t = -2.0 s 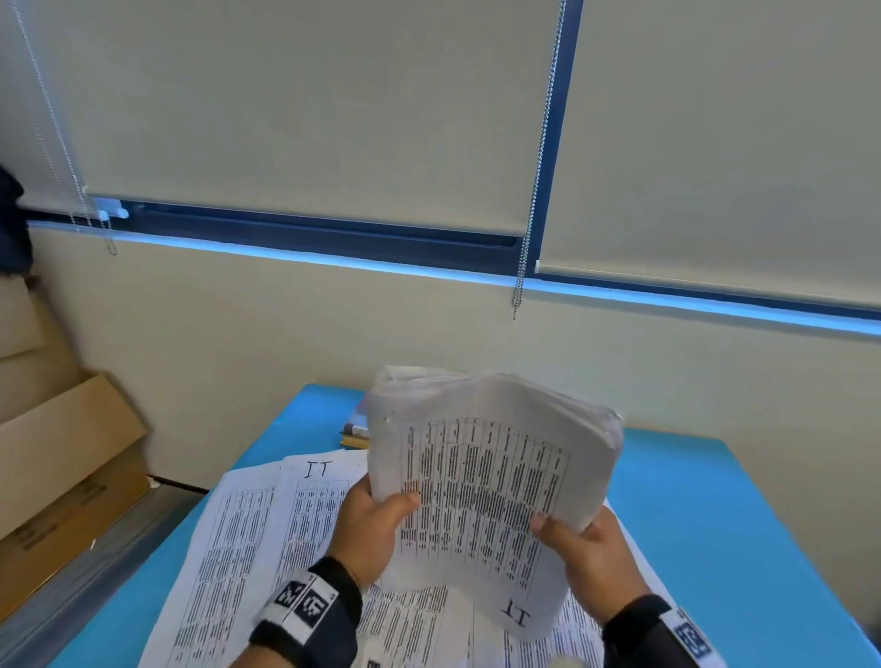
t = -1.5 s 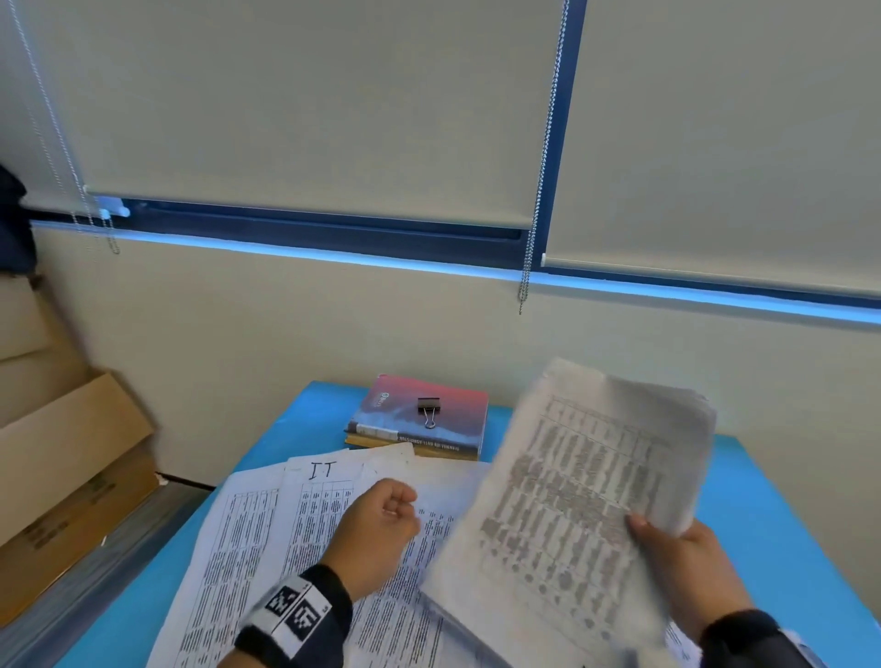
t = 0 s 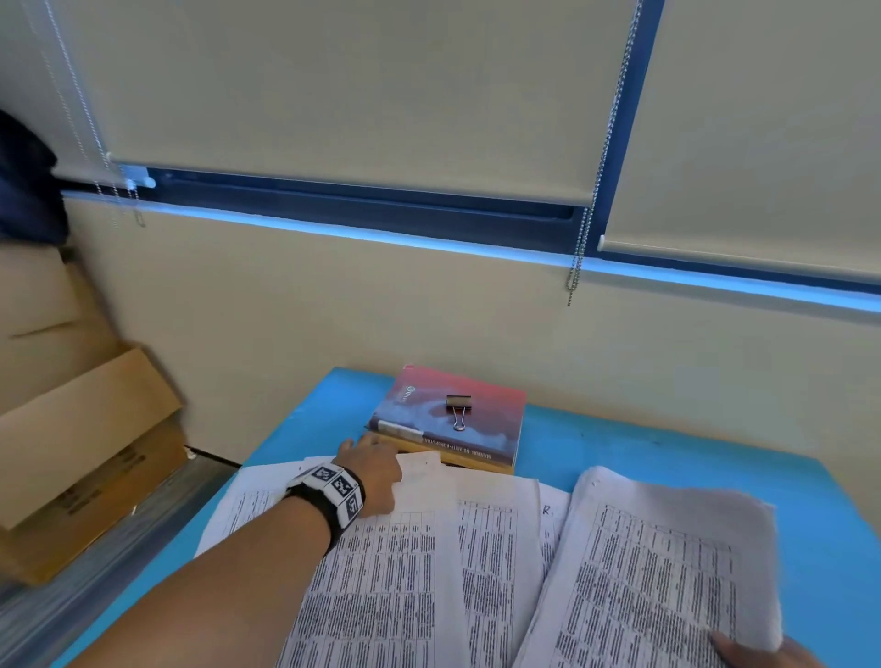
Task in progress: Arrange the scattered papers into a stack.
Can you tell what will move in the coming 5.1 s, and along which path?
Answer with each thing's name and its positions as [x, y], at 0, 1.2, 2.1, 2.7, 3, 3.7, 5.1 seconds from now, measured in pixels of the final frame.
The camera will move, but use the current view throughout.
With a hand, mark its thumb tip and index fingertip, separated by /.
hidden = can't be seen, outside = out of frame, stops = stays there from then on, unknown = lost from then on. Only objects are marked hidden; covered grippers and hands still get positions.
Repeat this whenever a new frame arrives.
thick stack of printed papers: hidden hidden hidden [610, 537] [522, 557] [526, 515] [506, 510]
bunch of printed sheets, one marked IT: hidden hidden hidden [468, 661] [489, 639] [523, 547] hidden

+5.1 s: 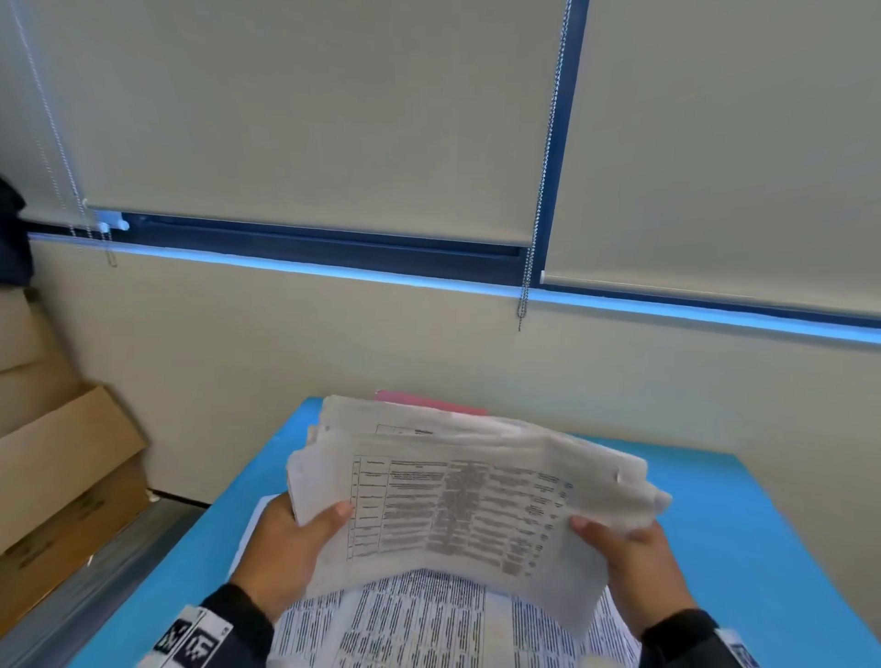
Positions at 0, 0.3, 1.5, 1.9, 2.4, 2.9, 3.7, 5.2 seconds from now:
thick stack of printed papers: [468, 503] [467, 539] [467, 536] [469, 536] [459, 533] [469, 457] [584, 523] hidden
left hand: [354, 507]/[351, 485] [364, 552]/[360, 513] [298, 474]/[342, 471] [334, 529]/[346, 496] [412, 528]/[431, 424] [398, 431]/[386, 453] [413, 549]/[414, 541] unknown
right hand: [573, 525]/[568, 499] [579, 551]/[573, 516] [592, 537]/[580, 518] [591, 547]/[576, 527] [555, 522]/[540, 507] [538, 482]/[545, 439] [637, 540]/[632, 543] unknown

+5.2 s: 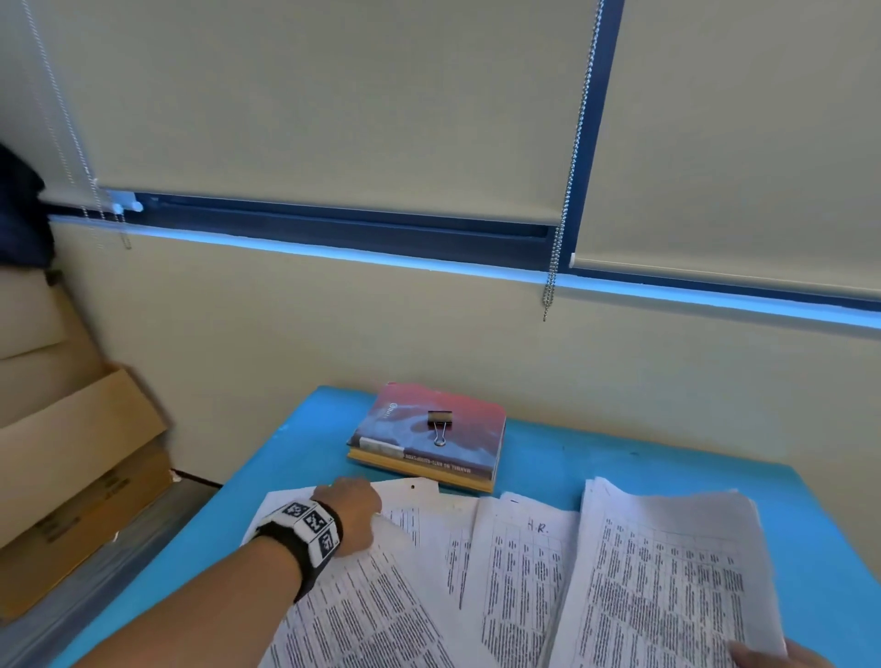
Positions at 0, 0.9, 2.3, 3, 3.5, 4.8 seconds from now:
thick stack of printed papers: hidden hidden hidden [604, 470] [562, 486] [492, 528]
bunch of printed sheets marked Admin: hidden hidden hidden [400, 665] [443, 614] [488, 567]

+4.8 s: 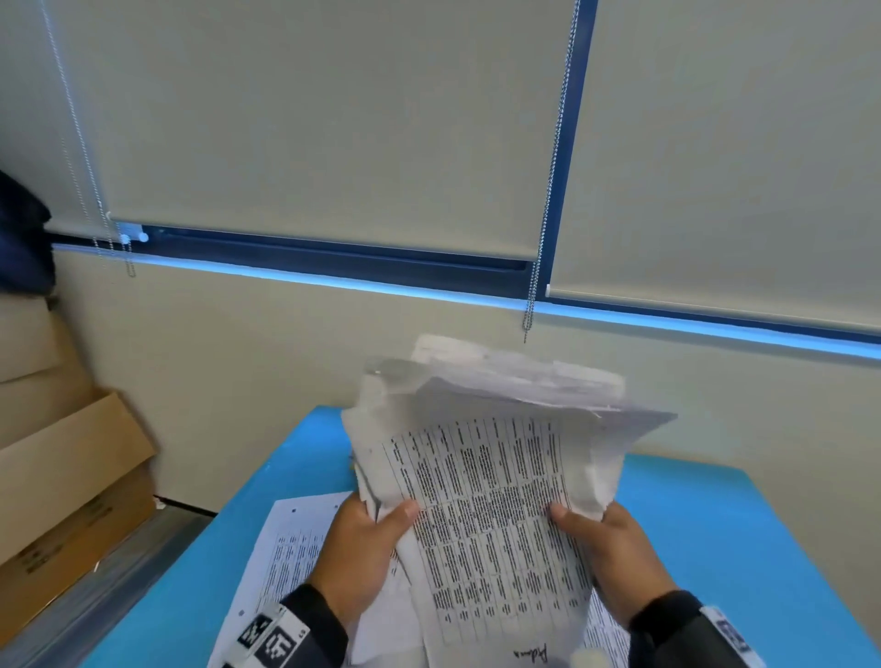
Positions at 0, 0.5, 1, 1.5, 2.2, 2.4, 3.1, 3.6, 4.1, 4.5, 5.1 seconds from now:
thick stack of printed papers: [489, 510] [495, 508] [503, 485] [526, 450] [515, 494] [501, 542] [496, 541] [492, 549] [477, 529] [471, 467] [470, 519]
left hand: [411, 501]/[419, 486] [414, 491]/[412, 463] [417, 476]/[400, 444] [429, 511]/[418, 477] [383, 521]/[383, 507] [396, 553]/[383, 526] [377, 526]/[385, 496] [382, 531]/[384, 509] [466, 515]/[481, 447] [419, 441]/[405, 447] [417, 533]/[414, 520]
right hand: [548, 513]/[542, 505] [552, 488]/[558, 499] [575, 467]/[571, 463] [596, 483]/[590, 448] [638, 513]/[628, 499] [620, 569]/[606, 527] [614, 536]/[609, 506] [605, 553]/[590, 526] [568, 512]/[544, 500] [545, 471]/[567, 438] [517, 559]/[506, 533]

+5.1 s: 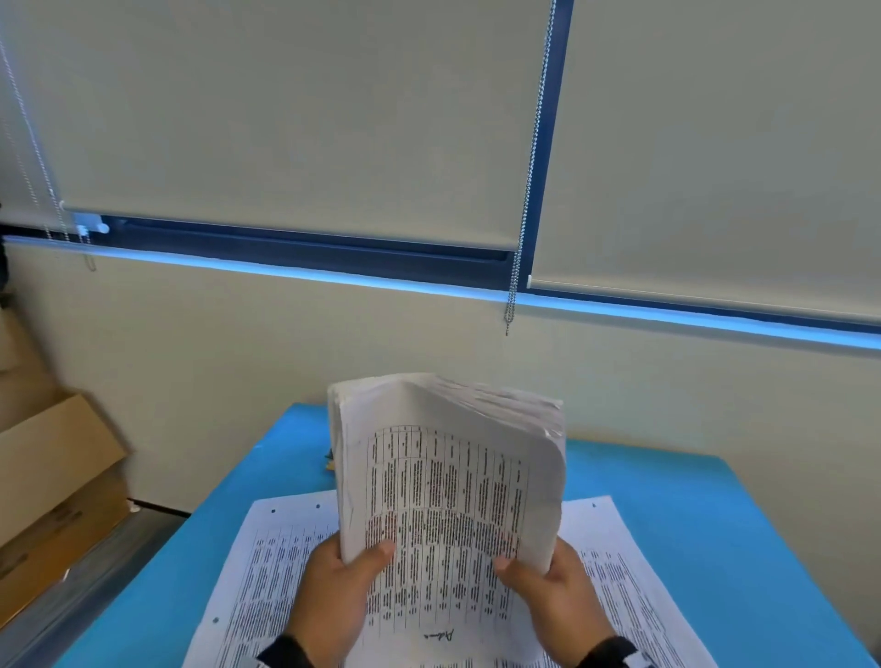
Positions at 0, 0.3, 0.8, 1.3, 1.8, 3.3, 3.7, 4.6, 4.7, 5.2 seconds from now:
thick stack of printed papers: [447, 523] [505, 518] [666, 582] [653, 593] [656, 594] hidden [658, 587] [548, 442] [550, 450] [513, 488]
bunch of printed sheets marked H.R.: [550, 617] [550, 617] [550, 617] [560, 578] [539, 598] [418, 568] [411, 568] hidden hidden hidden
left hand: [392, 540]/[389, 527] [407, 544]/[413, 532] [509, 549]/[503, 515] [520, 561]/[497, 515] [471, 572]/[463, 537] [342, 523]/[341, 509] [344, 497]/[353, 486] [433, 374]/[431, 372] [446, 381]/[453, 377] [435, 394]/[418, 405]
right hand: [496, 565]/[486, 537] [557, 540]/[573, 567] [705, 614]/[724, 639] [701, 624]/[711, 634] [709, 625]/[715, 635] unknown

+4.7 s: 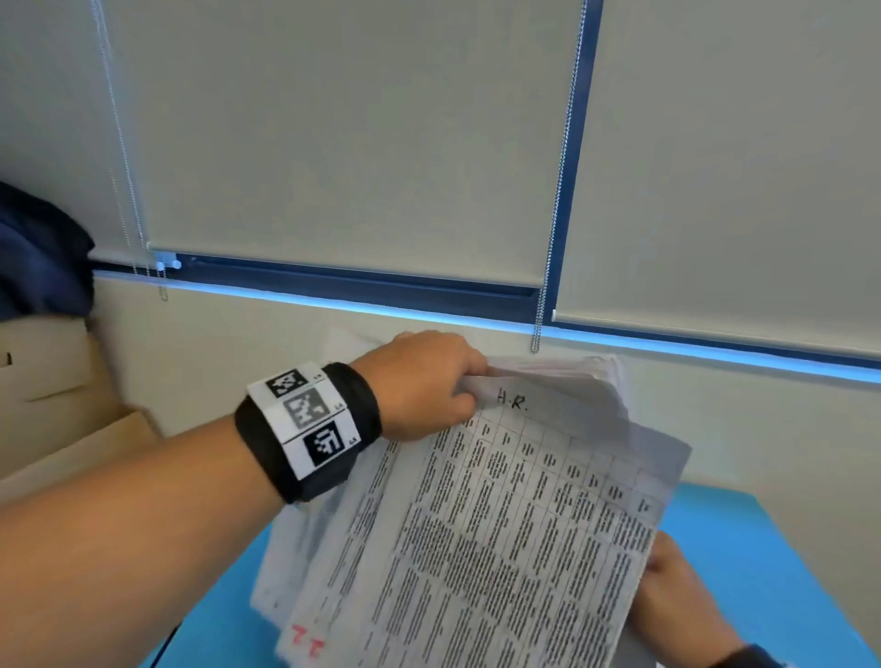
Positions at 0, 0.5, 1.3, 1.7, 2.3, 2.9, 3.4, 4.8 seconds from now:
thick stack of printed papers: [571, 455] [539, 492] [519, 549] [515, 521] [538, 448] [481, 526] [490, 577] [455, 554]
bunch of printed sheets marked H.R.: [489, 551] [485, 553] [519, 563] hidden hidden hidden hidden hidden
left hand: [484, 395]/[489, 393] [474, 406]/[461, 414] [436, 549]/[440, 520] [438, 503]/[437, 464] [418, 511]/[363, 480] [376, 501]/[372, 476] [379, 568]/[388, 534] [440, 488]/[427, 502]
right hand: [551, 565]/[560, 561] [564, 587]/[549, 535] [578, 572]/[571, 540] [570, 519]/[572, 495] [613, 466]/[608, 451] [608, 555]/[597, 533] [610, 568]/[606, 528] [541, 490]/[548, 494]

